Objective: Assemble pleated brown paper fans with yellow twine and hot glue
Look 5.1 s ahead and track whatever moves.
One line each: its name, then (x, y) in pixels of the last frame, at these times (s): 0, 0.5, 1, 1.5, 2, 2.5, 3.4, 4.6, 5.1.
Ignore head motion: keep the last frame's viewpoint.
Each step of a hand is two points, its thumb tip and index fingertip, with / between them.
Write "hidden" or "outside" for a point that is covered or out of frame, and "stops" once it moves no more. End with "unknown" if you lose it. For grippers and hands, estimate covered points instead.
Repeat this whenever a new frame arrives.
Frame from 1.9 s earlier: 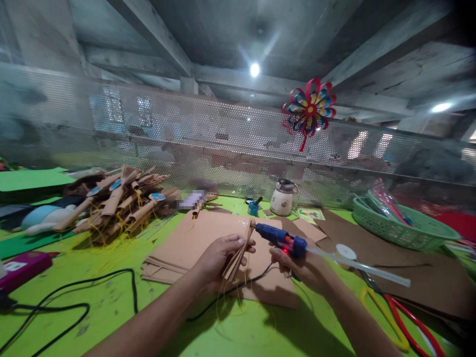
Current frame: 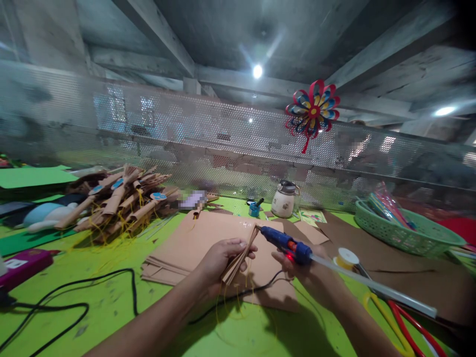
blue hot glue gun: (289, 245) (290, 245) (289, 243) (287, 249) (291, 250) (291, 247) (295, 244) (293, 251) (295, 230)
right hand: (278, 254)/(287, 265) (278, 253)/(290, 260) (279, 251)/(289, 258) (276, 258)/(288, 264) (281, 259)/(293, 264) (280, 257)/(294, 264) (286, 251)/(298, 259) (283, 262)/(293, 266) (287, 230)/(289, 234)

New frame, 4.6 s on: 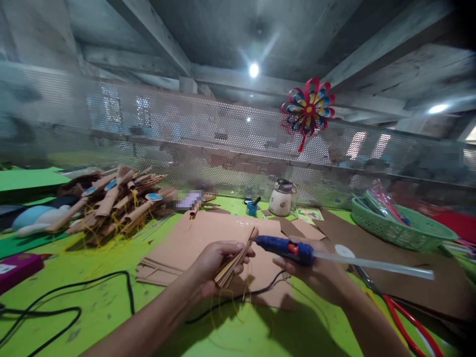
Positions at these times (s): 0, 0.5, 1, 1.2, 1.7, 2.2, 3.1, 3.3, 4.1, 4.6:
folded brown paper fan with yellow twine: (237, 260) (236, 257) (232, 252) (235, 257) (241, 256) (251, 267) (249, 273) stops
blue hot glue gun: (289, 249) (291, 228) (256, 222) (257, 225) (256, 230) stops
left hand: (243, 247)/(252, 254) (242, 246)/(249, 251) (238, 240)/(244, 241) (242, 243)/(251, 247) (248, 248)/(255, 250) (264, 255)/(266, 261) (265, 256)/(264, 272) (266, 260)/(263, 272) (269, 268)/(267, 274) (262, 265)/(266, 271)
right hand: (279, 260)/(288, 264) (283, 228)/(286, 232) (252, 233)/(260, 221) (255, 235)/(257, 225) (268, 226)/(263, 236) (262, 239)/(266, 244) (264, 242)/(264, 256) (264, 244)/(265, 258) (264, 247)/(268, 256) (267, 242)/(266, 257)

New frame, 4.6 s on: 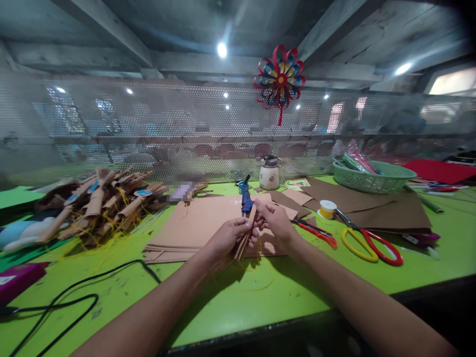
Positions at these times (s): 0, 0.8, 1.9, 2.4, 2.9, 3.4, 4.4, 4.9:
folded brown paper fan with yellow twine: (246, 232) (249, 231) (254, 235) (236, 222) (220, 203) (218, 201) (220, 207) (221, 207)
blue hot glue gun: (246, 201) (246, 201) (246, 201) (246, 201) (246, 201) (242, 201) (255, 208) (256, 207)
left hand: (254, 224)/(259, 227) (257, 228)/(262, 231) (257, 225)/(264, 232) (236, 210)/(244, 211) (220, 196)/(226, 198) (217, 195)/(223, 198) (222, 202)/(227, 207) (222, 201)/(227, 206)
right hand: (255, 203)/(257, 217) (255, 207)/(260, 215) (251, 209)/(257, 221) (256, 205)/(260, 216) (268, 201)/(269, 206) (249, 212)/(246, 206) (263, 217)/(261, 232) (264, 216)/(263, 229)

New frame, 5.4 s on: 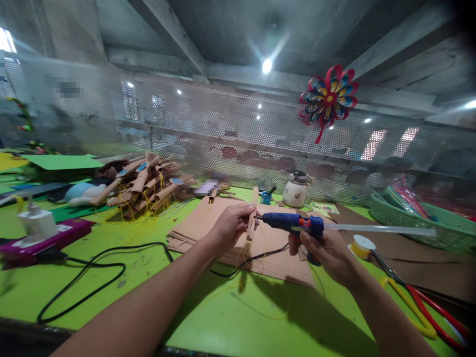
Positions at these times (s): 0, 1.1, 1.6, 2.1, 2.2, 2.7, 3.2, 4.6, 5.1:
blue hot glue gun: (295, 224) (295, 228) (296, 230) (295, 234) (295, 234) (296, 236) (296, 227) (298, 229) (298, 237)
right hand: (301, 236)/(296, 253) (301, 241)/(299, 260) (302, 242)/(301, 262) (302, 246)/(304, 267) (302, 246)/(304, 267) (303, 249)/(307, 269) (303, 237)/(301, 255) (302, 238)/(300, 259) (307, 247)/(304, 271)

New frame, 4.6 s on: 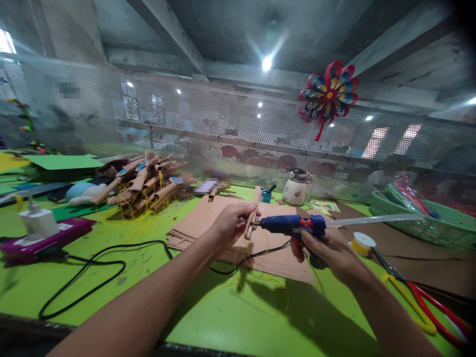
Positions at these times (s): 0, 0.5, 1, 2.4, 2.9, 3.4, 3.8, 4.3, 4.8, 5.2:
folded brown paper fan with yellow twine: (253, 212) (251, 211) (251, 210) (259, 211) (259, 211) (258, 215) (258, 216) (262, 214) stops
blue hot glue gun: (295, 226) (296, 234) (330, 202) (271, 208) stops
left hand: (255, 207)/(259, 215) (254, 205)/(257, 213) (253, 205)/(257, 211) (264, 212)/(266, 220) (264, 208)/(264, 211) (263, 211)/(260, 217) (263, 212)/(260, 218) (270, 220)/(268, 214) (271, 219)/(269, 213) (265, 212)/(268, 214)
right hand: (301, 235)/(298, 256) (305, 243)/(302, 268) (343, 204)/(314, 207) (257, 226)/(257, 218) (260, 226)/(260, 228) (259, 228)/(261, 233) (260, 229)/(262, 231) stops

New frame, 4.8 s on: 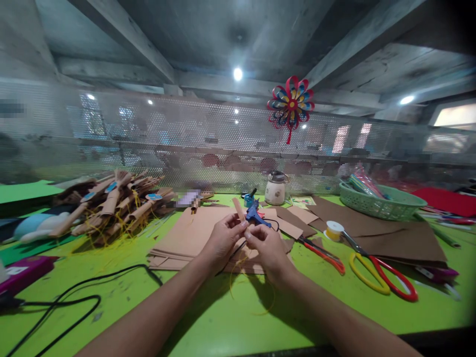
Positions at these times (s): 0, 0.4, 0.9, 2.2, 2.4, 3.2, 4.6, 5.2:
folded brown paper fan with yellow twine: (243, 220) (242, 220) (243, 225) (237, 236) (238, 235) (232, 239) (239, 246) (234, 238)
left hand: (250, 223)/(248, 217) (244, 217)/(248, 219) (247, 220)/(247, 223) (238, 218)/(236, 227) (237, 218)/(236, 227) (231, 214)/(230, 220) (240, 218)/(237, 223) (230, 213)/(229, 216)
right hand: (245, 231)/(248, 236) (244, 232)/(247, 237) (245, 227)/(249, 244) (236, 246)/(236, 245) (237, 246)/(235, 244) (231, 251)/(231, 253) (236, 244)/(237, 253) (235, 253)/(234, 254)

